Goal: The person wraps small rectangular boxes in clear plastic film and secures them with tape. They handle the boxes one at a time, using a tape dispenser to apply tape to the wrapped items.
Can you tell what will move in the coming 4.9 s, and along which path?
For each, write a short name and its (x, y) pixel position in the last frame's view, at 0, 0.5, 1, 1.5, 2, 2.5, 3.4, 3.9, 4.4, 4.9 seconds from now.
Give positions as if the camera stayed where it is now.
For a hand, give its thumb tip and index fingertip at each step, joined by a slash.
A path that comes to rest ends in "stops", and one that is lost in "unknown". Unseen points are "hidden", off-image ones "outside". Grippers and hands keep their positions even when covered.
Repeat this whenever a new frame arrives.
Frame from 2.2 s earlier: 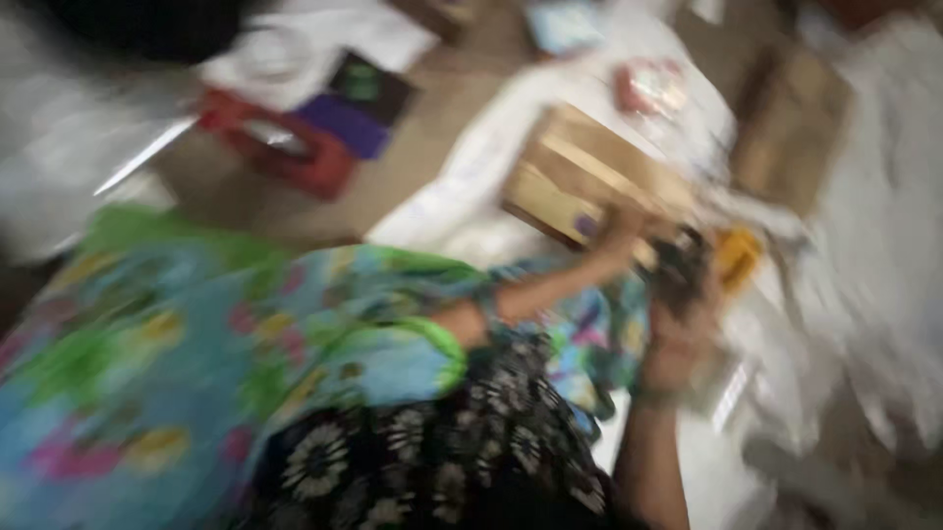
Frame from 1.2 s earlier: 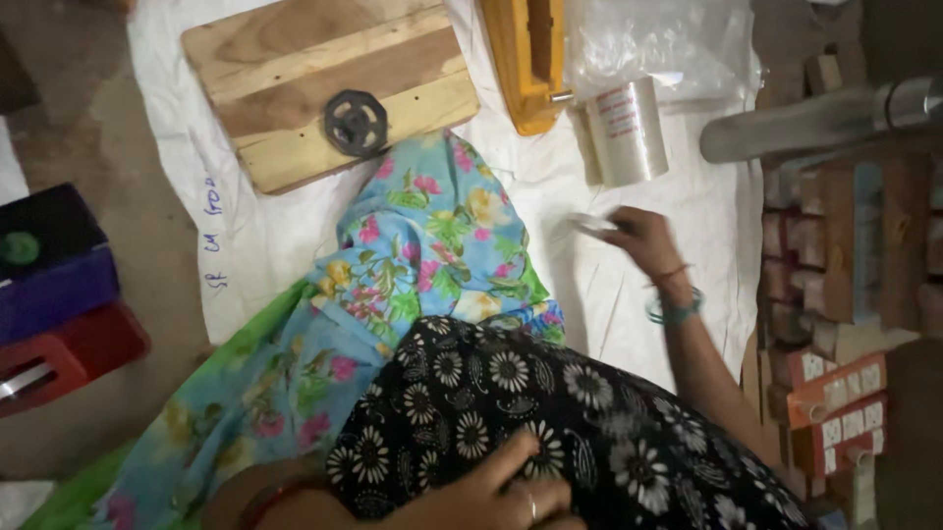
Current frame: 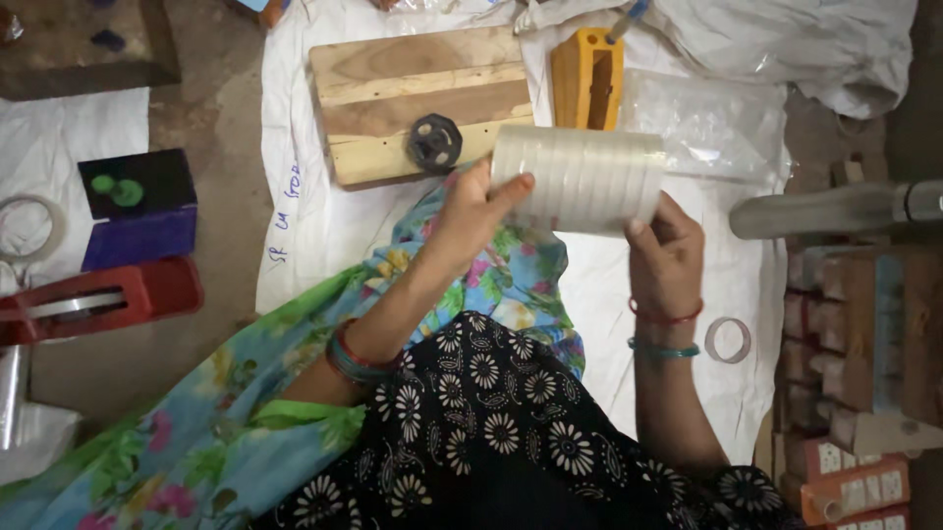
stack of clear tape rolls: (575, 180) (559, 171) (585, 207) (588, 249) stops
clear tape roll with yellow tab: hidden (661, 165) (691, 179) (638, 202) (542, 156) (573, 182) (564, 189) (601, 182) (602, 201) (590, 211)
left hand: (532, 183)/(533, 166) (512, 167)/(515, 141) (581, 233)/(573, 200) (603, 220)/(591, 200) (575, 168)/(559, 135) (548, 167)/(553, 172) (570, 185)/(561, 201) (566, 175)/(585, 198) (594, 201)/(596, 208) (582, 223)/(578, 220)
right hand: (633, 225)/(624, 200) (706, 190)/(697, 180) (746, 188)/(738, 174) (648, 223)/(646, 214) (556, 186)/(557, 185) (616, 216)/(610, 206) (567, 199)/(560, 187) (660, 185)/(635, 179) (639, 204)/(616, 193) (625, 220)/(616, 211)

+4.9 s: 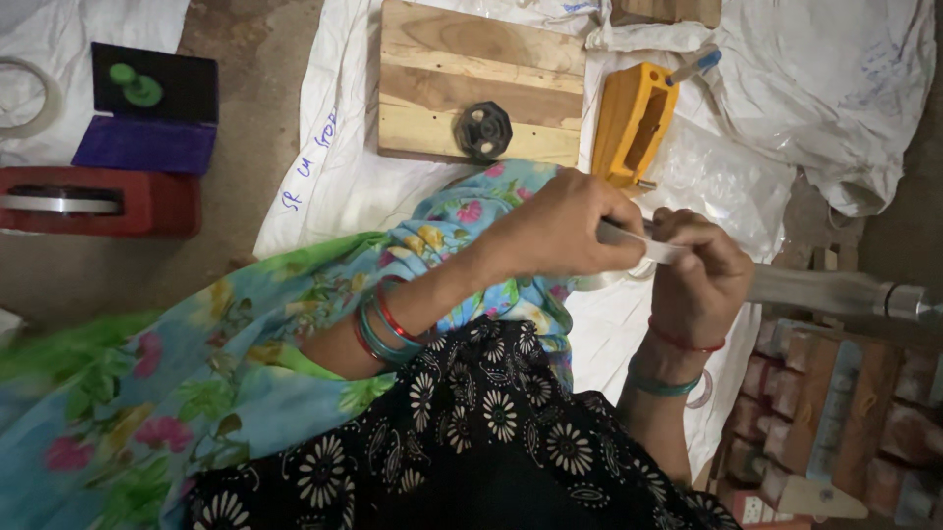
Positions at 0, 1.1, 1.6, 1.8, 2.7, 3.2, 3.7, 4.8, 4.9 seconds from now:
clear tape roll with yellow tab: (645, 240) (654, 234) (657, 186) (625, 167) (620, 209) (637, 222) (660, 220) stops
left hand: (636, 250)/(627, 246) (632, 217)/(634, 234) (621, 167)/(635, 171) (616, 154)/(630, 152) (624, 231)/(599, 213) (615, 226)/(612, 217) (627, 206)/(629, 220) (632, 213)/(633, 227) (630, 217)/(628, 232)
right hand: (683, 257)/(668, 246) (734, 248)/(694, 264) (724, 244)/(730, 203) (619, 224)/(657, 180) (602, 229)/(618, 203) (643, 239)/(672, 220) (704, 248)/(695, 236) (717, 232)/(683, 246) (714, 237)/(680, 247)

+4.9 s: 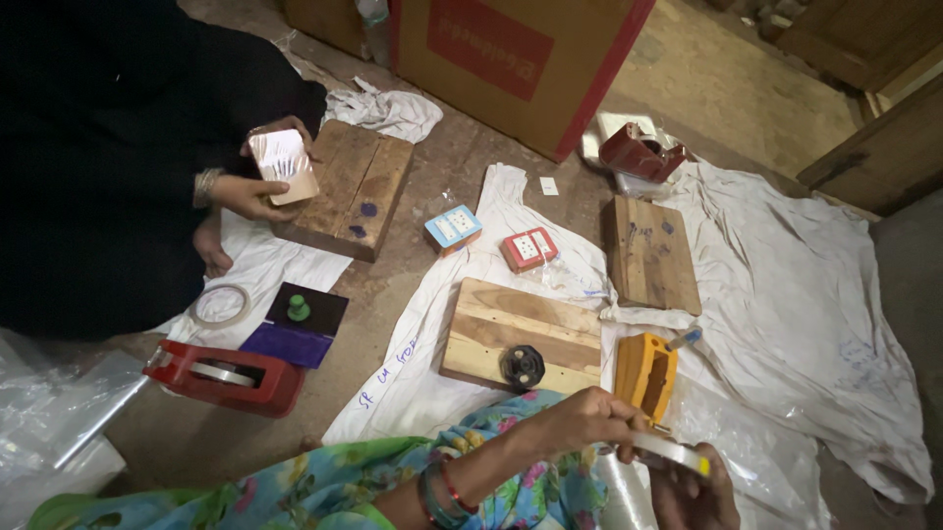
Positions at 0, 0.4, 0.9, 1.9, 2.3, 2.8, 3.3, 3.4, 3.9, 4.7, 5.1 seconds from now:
clear tape roll with yellow tab: (666, 450) (661, 471) (650, 475) (652, 476) (663, 475) (658, 446) (626, 428) (626, 445) (637, 451) (656, 458) (663, 472)
left hand: (639, 440)/(642, 454) (663, 488)/(647, 479) (666, 499)/(639, 478) (651, 501)/(631, 486) (651, 480)/(655, 469) (647, 466)/(647, 464) (633, 441)/(620, 395) (635, 455)/(633, 425) (625, 459)/(631, 454) (628, 438)/(635, 442) (638, 455)/(646, 463)
right hand: (722, 472)/(696, 481) (690, 492)/(678, 482) (660, 492)/(656, 484) (659, 497)/(661, 492) (703, 491)/(688, 490) (689, 483)/(691, 452) (643, 468)/(640, 452) (640, 473)/(638, 455) (670, 486)/(667, 467) (701, 474)/(687, 476) (710, 474)/(694, 474)

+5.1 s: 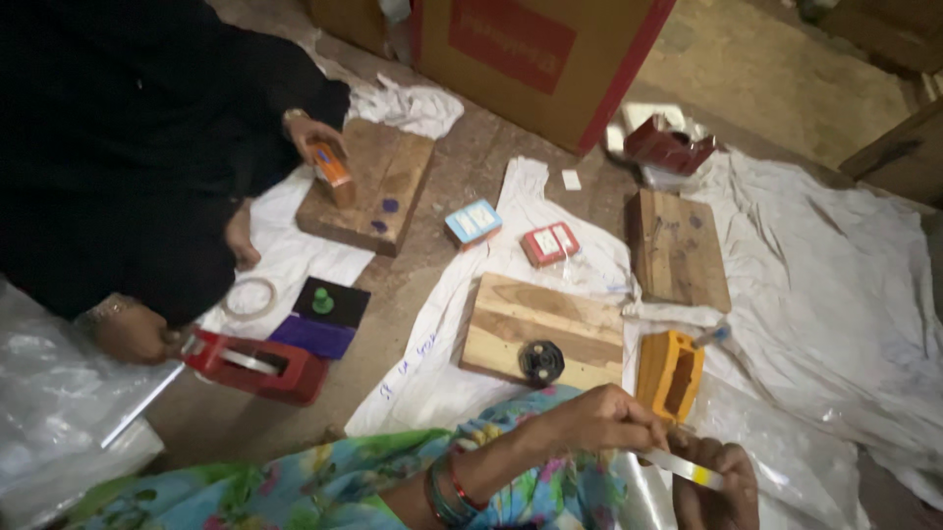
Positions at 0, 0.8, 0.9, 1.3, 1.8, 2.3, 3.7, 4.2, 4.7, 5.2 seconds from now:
clear tape roll with yellow tab: (679, 464) (665, 469) (658, 463) (647, 440) (658, 455) (674, 444) (651, 452) (683, 461) (690, 456) (701, 455)
left hand: (652, 446)/(661, 453) (647, 475)/(649, 475) (658, 483)/(654, 478) (668, 475)/(648, 458) (656, 467)/(657, 462) (640, 431)/(643, 440) (662, 467)/(646, 442) (659, 451)/(660, 454) (655, 428)/(657, 450) (654, 430)/(662, 450)
right hand: (731, 468)/(715, 467) (716, 483)/(718, 488) (704, 481)/(710, 487) (676, 471)/(681, 464) (687, 469)/(699, 471) (706, 457)/(705, 452) (669, 473)/(661, 457) (741, 494)/(715, 484) (756, 488)/(726, 483) (780, 486)/(737, 475)

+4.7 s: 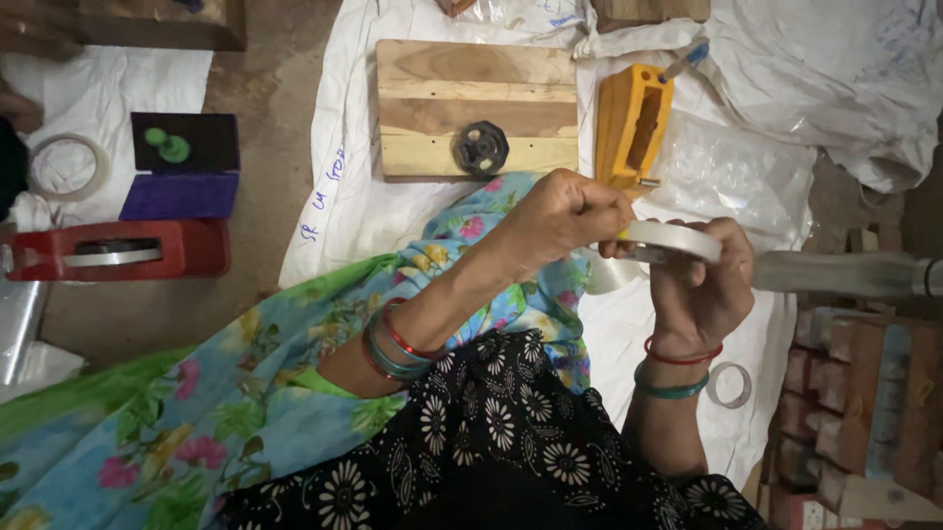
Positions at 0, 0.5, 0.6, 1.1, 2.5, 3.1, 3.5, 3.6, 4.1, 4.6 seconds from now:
clear tape roll with yellow tab: (666, 241) (677, 233) (668, 232) (626, 241) (624, 245) (651, 263) (647, 266) (647, 268) (664, 272) (657, 271)
left hand: (627, 221)/(628, 244) (625, 221)/(633, 240) (626, 220)/(635, 240) (638, 256)/(625, 245) (619, 254)/(622, 241) (627, 275)/(638, 263) (631, 279)/(641, 284) (628, 280)/(637, 287) (652, 277)/(654, 274) (663, 286)/(654, 274)
right hand: (739, 262)/(702, 258) (759, 246)/(713, 242) (750, 242)/(704, 237) (653, 247)/(644, 251) (664, 251)/(651, 251) (702, 266)/(682, 268) (682, 273)/(670, 271) (680, 273)/(668, 272) (697, 280)/(679, 274) (698, 278)/(680, 273)

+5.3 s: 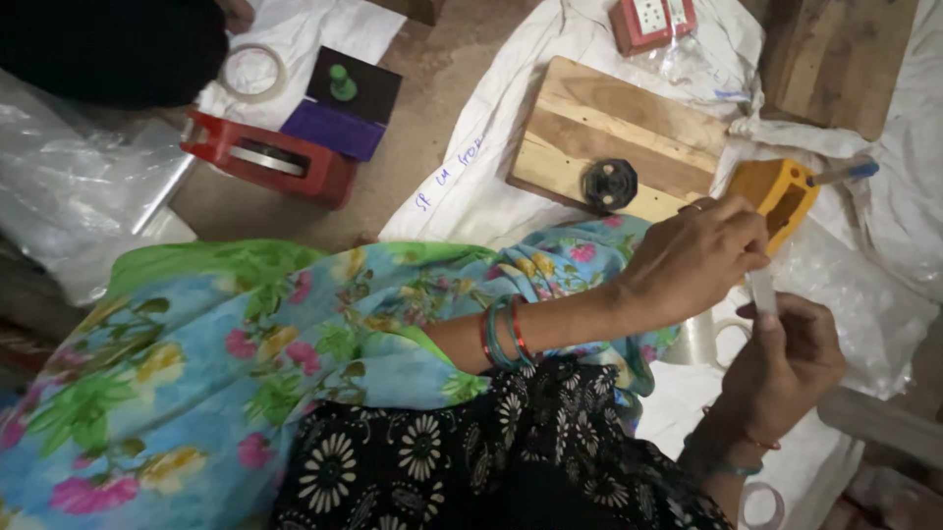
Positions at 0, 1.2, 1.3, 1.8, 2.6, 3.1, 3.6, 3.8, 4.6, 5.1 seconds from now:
black plastic dispenser hub: (609, 184) (669, 194) (673, 192) (683, 209) (666, 236) (691, 242) (709, 254) (713, 260) (733, 255) (731, 265)
clear tape roll with yellow tab: (760, 287) (711, 194) (700, 189) (711, 213) (713, 258) (721, 258) (724, 263) (722, 263) (732, 254) (730, 261)
left hand: (759, 261)/(746, 246) (664, 204)/(666, 151) (675, 198)/(680, 153) (702, 235)/(698, 178) (697, 209)/(678, 210) (688, 230)/(689, 219) (692, 240)/(706, 217) (696, 238)/(713, 228) (705, 246)/(717, 217) (704, 254)/(721, 235)
right hand: (762, 313)/(766, 304) (709, 236)/(724, 218) (694, 232)/(709, 212) (695, 261)/(698, 246) (689, 283)/(753, 225) (695, 287)/(769, 232) (693, 283)/(763, 232) (689, 283)/(755, 230) (765, 267)/(763, 247) (772, 279)/(764, 253)

